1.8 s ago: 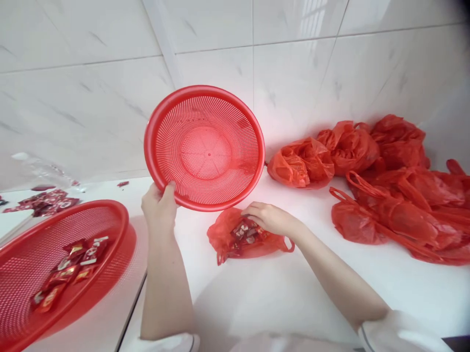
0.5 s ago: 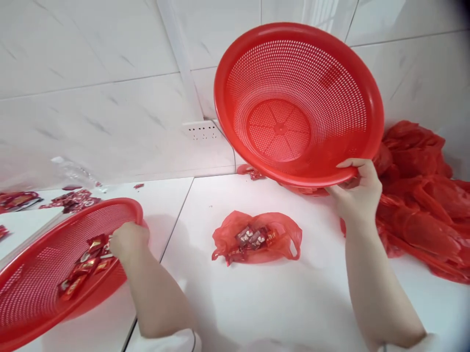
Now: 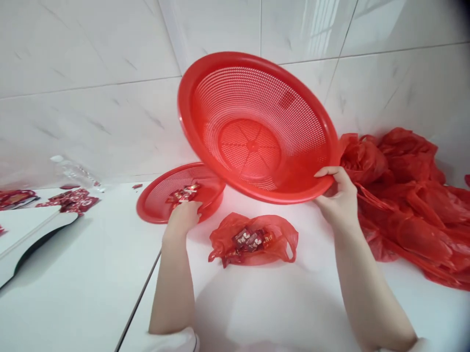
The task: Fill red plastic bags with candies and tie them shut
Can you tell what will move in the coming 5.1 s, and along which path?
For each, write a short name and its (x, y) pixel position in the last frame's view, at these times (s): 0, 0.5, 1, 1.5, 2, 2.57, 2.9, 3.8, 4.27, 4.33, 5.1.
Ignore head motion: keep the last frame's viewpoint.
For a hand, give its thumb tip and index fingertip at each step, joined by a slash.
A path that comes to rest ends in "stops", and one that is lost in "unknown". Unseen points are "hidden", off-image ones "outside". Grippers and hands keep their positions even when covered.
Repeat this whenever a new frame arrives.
red plastic colander basket: (257, 131) (79, 276) (34, 308) (77, 261) (82, 258) stops
red plastic colander basket: (181, 194) (188, 195) (195, 196) stops
red plastic bag with candies: (253, 241) (253, 241) (253, 241) (253, 241) (248, 250) (259, 246) (264, 236) (250, 226) (253, 230) (254, 228) (254, 237)
right hand: (305, 188)/(318, 178) (191, 287)/(193, 256) (112, 300)/(121, 272) (125, 274)/(128, 241) (264, 254)/(257, 250) (302, 242)/(307, 245) (302, 190)/(304, 187) (251, 234)/(225, 234) (279, 203)/(272, 188) (286, 201)/(278, 192) (278, 208)/(278, 208)

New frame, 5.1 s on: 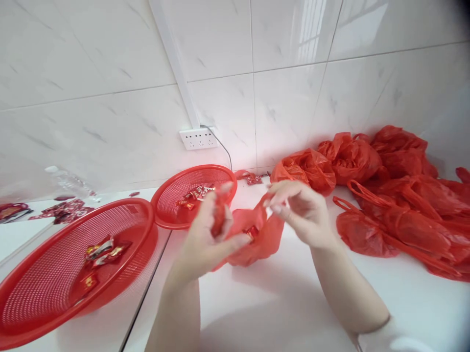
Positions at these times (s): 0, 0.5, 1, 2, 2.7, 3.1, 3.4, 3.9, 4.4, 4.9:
red plastic bag with candies: (253, 235) (239, 245) (263, 206) (252, 222) (257, 251) (242, 241) (245, 228) (264, 263) (228, 232) (240, 253)
left hand: (246, 234)/(234, 195) (233, 200)/(235, 201) (259, 221)/(261, 221) unknown
right hand: (276, 205)/(276, 206) (243, 249)/(234, 247) unknown

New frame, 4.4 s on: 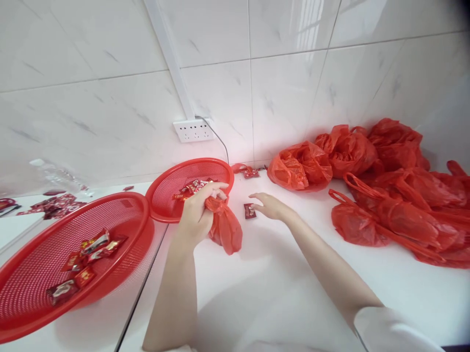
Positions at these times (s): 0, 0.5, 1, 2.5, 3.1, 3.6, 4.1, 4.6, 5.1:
red plastic bag with candies: (225, 225) (236, 246) (233, 246) (251, 216) (248, 217) (238, 221) (237, 243) (244, 233) (248, 233)
dark red wrapped candy: (250, 210) (254, 212) (251, 217) (270, 184) (251, 201) hidden hidden hidden hidden
left hand: (215, 199)/(229, 189) (232, 209)/(251, 197) (236, 222)/(237, 199) (228, 189)/(227, 191) (219, 186)/(217, 194) (214, 192)/(204, 167) unknown
right hand: (253, 206)/(249, 198) (257, 221)/(253, 213) (252, 219)/(251, 212) (271, 188)/(271, 183) (255, 204)/(250, 202) (278, 177)/(283, 158) (253, 231)/(228, 237) (273, 184)/(271, 181) (268, 216)/(260, 217)

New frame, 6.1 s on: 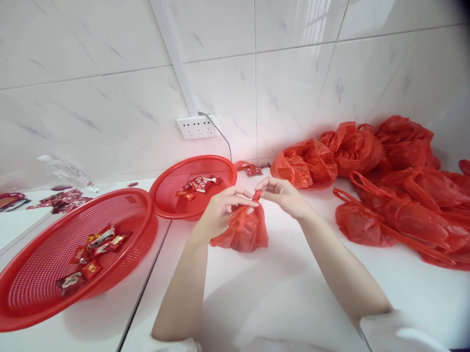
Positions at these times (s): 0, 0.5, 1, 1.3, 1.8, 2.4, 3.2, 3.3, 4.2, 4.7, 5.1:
red plastic bag with candies: (245, 228) (258, 215) (247, 221) (254, 231) (253, 223) (398, 165) (435, 187) stops
thin red plastic bag: hidden hidden hidden hidden hidden hidden hidden hidden (315, 170) (259, 202) (250, 203)
left hand: (250, 208)/(256, 208) (230, 189)/(230, 206) (226, 182)/(221, 197) (264, 205)/(261, 206) (251, 193)/(253, 205) (216, 190)/(221, 187) (202, 192)/(209, 192) (206, 194)/(213, 195) (251, 205)/(245, 178) (250, 195)/(248, 201) (239, 191)/(238, 203)
right hand: (257, 193)/(257, 191) (311, 151)/(297, 164) (293, 165)/(293, 165) (266, 200)/(257, 192) (259, 204)/(253, 190) (396, 167)/(399, 174) (345, 157)/(343, 154) (346, 157)/(344, 152) (367, 160)/(341, 173) (294, 169)/(307, 145) (302, 168)/(294, 169)

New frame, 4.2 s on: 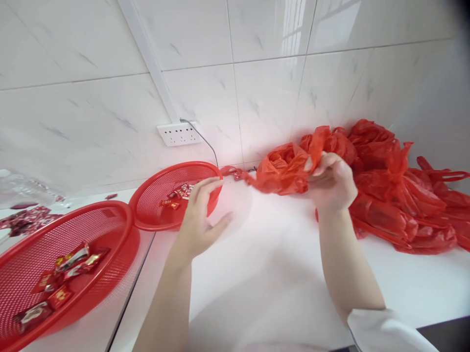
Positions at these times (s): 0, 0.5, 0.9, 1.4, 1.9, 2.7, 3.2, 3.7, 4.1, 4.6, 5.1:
thin red plastic bag: (290, 174) (235, 210) (227, 211) (238, 225) (241, 222) (244, 226) (248, 226) (245, 230) (243, 223) (240, 230) (237, 234)
left hand: (232, 212)/(226, 185) (232, 201)/(231, 207) (221, 198)/(221, 210) (225, 204)/(224, 215) (215, 220)/(214, 205) (227, 237)/(234, 222) (219, 238)/(228, 223) (228, 229)/(236, 223) (229, 236)/(235, 229) (231, 243)/(236, 230) (218, 247)/(222, 247)
right hand: (332, 163)/(313, 175) (272, 174)/(284, 151) (279, 172)/(273, 173) (258, 217)/(251, 214) (270, 212)/(271, 215) (250, 215)/(250, 221) (270, 224)/(273, 218) (250, 216)/(242, 222) (253, 221)/(245, 223) (249, 224)/(242, 224) (259, 232)/(255, 222)

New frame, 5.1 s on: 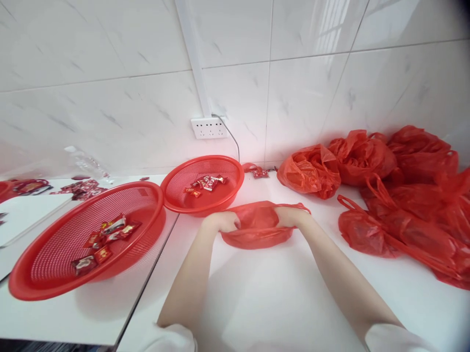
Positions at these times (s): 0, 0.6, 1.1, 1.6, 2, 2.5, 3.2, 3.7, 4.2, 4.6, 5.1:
red plastic colander basket: (202, 185) (202, 185) (205, 187) (220, 180) (236, 175) (221, 174) (200, 168) (236, 160) (221, 171) (218, 168) (231, 166)
thin red plastic bag: (258, 225) (262, 228) (255, 230) (262, 241) stops
red and white wrapped candy: hidden hidden hidden hidden hidden (258, 205) (269, 209) (268, 215) (266, 221) (266, 221) hidden
left hand: (235, 236)/(238, 237) (236, 214)/(240, 215) (208, 208)/(214, 203) (216, 220)/(218, 214) (231, 224)/(234, 214) (226, 221)/(229, 215) (219, 218)/(219, 212) (235, 222)/(231, 208) (228, 218)/(227, 210) (225, 217)/(220, 208) (234, 222)/(232, 209)
right hand: (275, 229)/(271, 220) (275, 239)/(258, 211) (267, 240)/(254, 217) (261, 225)/(251, 220) (249, 229)/(245, 203) (252, 213)/(251, 214) (269, 217)/(265, 210) (258, 207)/(259, 191) unknown

